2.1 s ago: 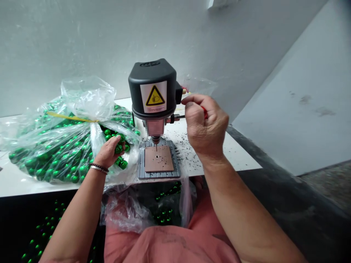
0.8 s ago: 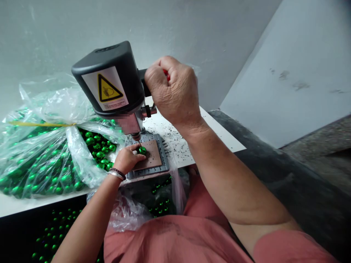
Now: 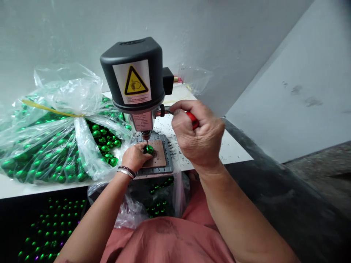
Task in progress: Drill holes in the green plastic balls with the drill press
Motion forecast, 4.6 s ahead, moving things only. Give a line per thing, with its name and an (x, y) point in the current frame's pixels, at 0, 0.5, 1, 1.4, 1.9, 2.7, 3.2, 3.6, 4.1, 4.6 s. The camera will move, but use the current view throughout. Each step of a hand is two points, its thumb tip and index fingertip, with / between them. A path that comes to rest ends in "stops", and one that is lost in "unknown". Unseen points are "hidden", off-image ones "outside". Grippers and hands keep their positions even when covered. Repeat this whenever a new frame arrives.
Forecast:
drill press lever with red grip: (189, 118) (186, 127) (184, 133) (189, 118) (193, 95) (192, 99) (189, 70) (189, 70) (191, 107) (186, 128)
shiny green plastic ball: (149, 150) (149, 150) (149, 150) (148, 150) (149, 171) hidden hidden hidden hidden hidden
shiny green plastic ball: hidden hidden hidden hidden (138, 174) (138, 159) (145, 151) (150, 149) stops
left hand: (150, 155)/(148, 145) (150, 155)/(149, 145) (151, 155)/(149, 145) (151, 154)/(148, 145) (147, 178)/(151, 163) (142, 162)/(141, 150) (146, 153)/(146, 146) (151, 153)/(151, 144) stops
right hand: (179, 115)/(169, 113) (178, 122)/(170, 117) (177, 131)/(170, 125) (181, 112)/(171, 107) (179, 83)/(168, 88) (179, 87)/(168, 91) (177, 57)/(181, 78) (176, 53)/(179, 75) (179, 98)/(172, 105) (179, 125)/(170, 120)

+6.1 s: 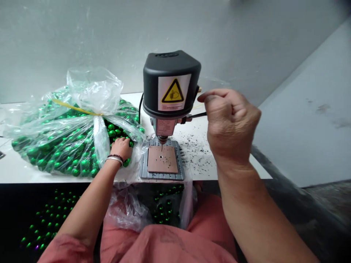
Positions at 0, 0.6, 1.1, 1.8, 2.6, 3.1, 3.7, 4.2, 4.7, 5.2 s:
drill press lever with red grip: (222, 111) (223, 112) (225, 112) (227, 106) (210, 141) (204, 147) (224, 113) (226, 114) (217, 77) (216, 75)
shiny green plastic ball: hidden (135, 141) (156, 152) (162, 153) (161, 154) (162, 155) (164, 198) hidden hidden hidden
shiny green plastic ball: hidden hidden hidden hidden hidden hidden (148, 166) (155, 159) (156, 154) (160, 154)
left hand: (130, 146)/(131, 141) (138, 145)/(135, 138) (159, 155)/(157, 149) (164, 158)/(160, 148) (163, 158)/(162, 149) (163, 158)/(162, 150) (162, 173)/(158, 163) (160, 164)/(155, 148) (159, 158)/(157, 149) (161, 158)/(160, 148)
right hand: (211, 97)/(198, 100) (212, 99)/(199, 100) (213, 100)/(201, 104) (214, 94)/(201, 103) (202, 137)/(195, 131) (199, 144)/(190, 139) (214, 99)/(201, 106) (215, 100)/(201, 106) (211, 63)/(199, 82) (210, 59)/(203, 80)

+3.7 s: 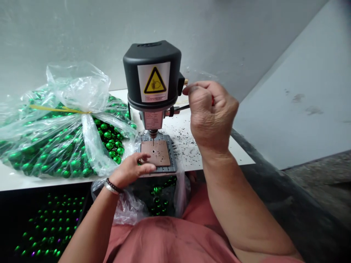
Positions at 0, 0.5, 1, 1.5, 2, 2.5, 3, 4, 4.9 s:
drill press lever with red grip: (205, 102) (207, 103) (199, 67) (198, 66) (198, 68) (201, 122) (194, 132) (202, 92) (202, 96)
shiny green plastic ball: (140, 161) (147, 154) (149, 149) (152, 148) (154, 148) (154, 149) (154, 149) (151, 159) hidden
left hand: (154, 167)/(151, 158) (152, 158)/(147, 143) (151, 153)/(149, 144) (154, 153)/(153, 143) (157, 152)/(156, 144) (157, 153)/(157, 146) (157, 153)/(156, 145) (155, 164)/(154, 155) (121, 135)/(120, 131)
right hand: (195, 89)/(184, 97) (196, 90)/(185, 97) (192, 53)/(183, 74) (191, 50)/(186, 71) (189, 51)/(184, 71) (190, 117)/(190, 125) (188, 129)/(186, 128) (195, 72)/(187, 88) (198, 81)/(189, 92)

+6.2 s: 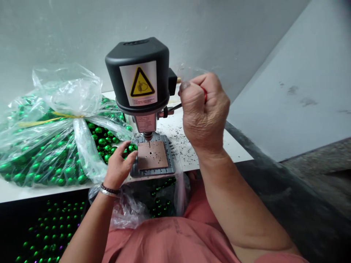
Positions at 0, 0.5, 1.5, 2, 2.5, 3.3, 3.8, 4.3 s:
drill press lever with red grip: (200, 96) (200, 96) (201, 88) (193, 128) (189, 134) (197, 103) stops
shiny green plastic ball: (132, 148) (147, 150) (151, 150) (151, 151) (151, 151) (152, 169) hidden hidden
shiny green plastic ball: hidden hidden hidden hidden hidden hidden (138, 154) (147, 152)
left hand: (135, 151)/(131, 142) (149, 153)/(148, 145) (153, 154)/(153, 149) (153, 155)/(154, 151) (153, 156)/(153, 152) (151, 176)/(152, 160) (143, 158)/(142, 150) (151, 156)/(147, 147)
right hand: (188, 80)/(185, 98) (189, 84)/(187, 101) (184, 71)/(190, 92) (184, 121)/(184, 128) (181, 132)/(181, 132) (186, 89)/(182, 101) (186, 90)/(183, 102) (186, 91)/(185, 104)

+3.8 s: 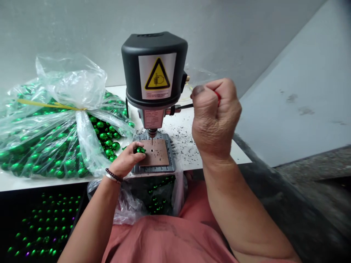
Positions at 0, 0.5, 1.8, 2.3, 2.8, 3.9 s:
drill press lever with red grip: (212, 99) (212, 100) (202, 69) (202, 68) (207, 72) (196, 134)
shiny green plastic ball: (140, 150) (148, 149) (148, 145) (152, 147) stops
left hand: (146, 155)/(145, 146) (152, 154)/(149, 144) (150, 148)/(150, 143) (153, 152)/(152, 143) (155, 153)/(156, 146) (155, 154)/(156, 148)
right hand: (201, 87)/(196, 99) (201, 88)/(197, 101) (197, 46)/(192, 68) (197, 46)/(196, 67) (201, 54)/(199, 75) (189, 132)/(188, 132)

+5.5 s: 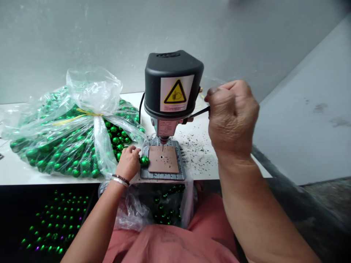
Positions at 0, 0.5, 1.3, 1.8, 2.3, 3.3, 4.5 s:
drill press lever with red grip: (224, 104) (225, 106) (227, 107) (229, 105) (232, 106) (214, 140) (228, 113)
shiny green plastic ball: hidden hidden (128, 147) (152, 149) (160, 153) hidden hidden
left hand: (137, 156)/(142, 151) (146, 168)/(149, 156) (129, 150)/(127, 147) (154, 150)/(153, 150) (162, 157)/(161, 152) unknown
right hand: (218, 87)/(209, 98) (217, 90)/(211, 102) (219, 92)/(213, 103) (221, 93)/(217, 107) (221, 92)/(221, 109) (206, 137)/(207, 140) (219, 102)/(214, 115)

